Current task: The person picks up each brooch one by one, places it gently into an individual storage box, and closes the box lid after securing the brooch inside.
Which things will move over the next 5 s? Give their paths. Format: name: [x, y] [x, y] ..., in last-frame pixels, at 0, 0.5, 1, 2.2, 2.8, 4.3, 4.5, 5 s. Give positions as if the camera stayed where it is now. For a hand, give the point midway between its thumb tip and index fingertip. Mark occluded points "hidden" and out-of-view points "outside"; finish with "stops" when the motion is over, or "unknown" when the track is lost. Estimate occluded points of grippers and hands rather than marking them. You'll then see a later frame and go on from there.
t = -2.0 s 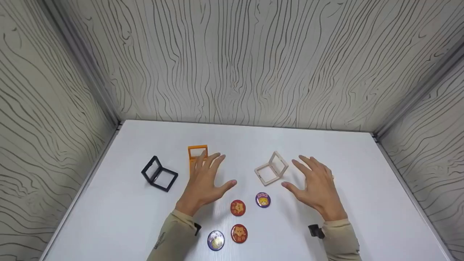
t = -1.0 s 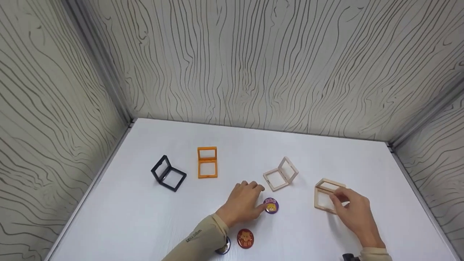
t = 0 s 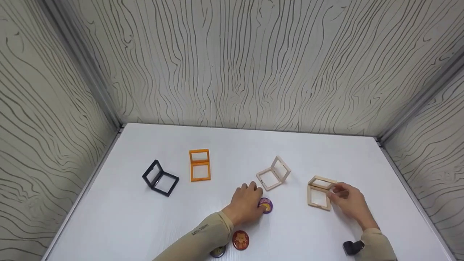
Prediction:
purple brooch with yellow cartoon: [266, 206] [266, 206] [268, 207] [270, 205] [274, 208] [276, 212] stops
beige hinged storage box: [320, 193] [319, 193] [320, 194] [299, 204] [286, 206] [278, 207] stops
left hand: [269, 207] [269, 209] [270, 210] [274, 205] [278, 207] [278, 211] stops
right hand: [335, 196] [332, 196] [332, 197] [313, 206] [299, 207] [292, 207] [293, 206] [290, 203]

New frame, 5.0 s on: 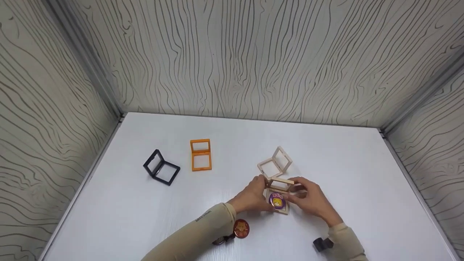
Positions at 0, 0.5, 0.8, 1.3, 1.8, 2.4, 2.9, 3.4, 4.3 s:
right hand: [291, 194] [294, 187] [295, 190] [295, 197] [294, 208] [292, 214] [291, 215] stops

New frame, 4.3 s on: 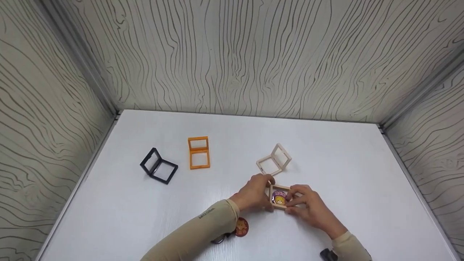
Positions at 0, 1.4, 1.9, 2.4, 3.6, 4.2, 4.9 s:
purple brooch with yellow cartoon: [280, 198] [297, 196] [298, 195] [302, 194] stops
beige hinged storage box: [280, 198] [297, 195] stops
pale pink hinged storage box: [274, 160] [274, 160] [274, 160] [274, 160] [273, 161] [271, 168] [266, 177]
left hand: [280, 203] [268, 205] [258, 204] [248, 203] [246, 205] [244, 200] [242, 198]
right hand: [290, 215] [306, 214] [307, 213] [301, 187] [287, 172] [285, 173] [279, 179]

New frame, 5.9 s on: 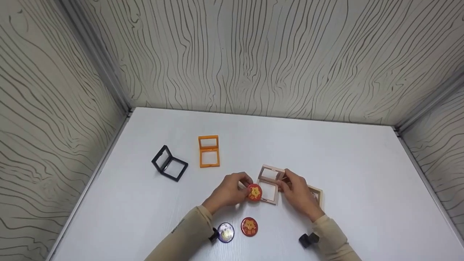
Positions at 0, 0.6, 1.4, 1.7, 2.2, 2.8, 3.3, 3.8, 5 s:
red brooch with yellow star: [254, 192] [261, 190] [264, 191] stops

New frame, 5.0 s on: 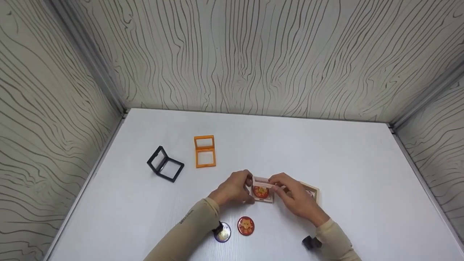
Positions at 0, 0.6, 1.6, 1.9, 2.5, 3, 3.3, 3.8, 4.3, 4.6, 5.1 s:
left hand: [260, 198] [260, 198] [261, 198] [259, 197] [238, 190] [190, 178] [166, 173] [157, 173] [164, 177] stops
right hand: [275, 191] [273, 205] [274, 209] [277, 207] [279, 204] [268, 210] [259, 215] [252, 225] [252, 228] stops

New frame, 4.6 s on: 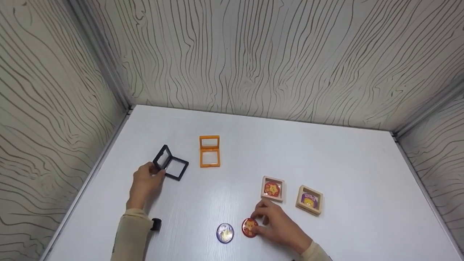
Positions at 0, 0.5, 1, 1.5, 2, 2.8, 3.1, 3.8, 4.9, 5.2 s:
red brooch with yellow star: [250, 228] [251, 228] [251, 228] [251, 227] [251, 227] [251, 226] [251, 227] [251, 225] [248, 218] [247, 219]
black hinged storage box: [170, 162] [171, 167] [178, 173] [189, 176] [198, 180] [207, 184] [211, 186] [220, 190] [234, 201] [237, 204]
left hand: [168, 178] [167, 177] [176, 180] [186, 182] [195, 186] [203, 189] [207, 191] [216, 195] [230, 205] [233, 207]
right hand: [256, 231] [257, 231] [256, 231] [257, 231] [257, 231] [258, 230] [257, 230] [257, 227] [255, 219] [254, 219]

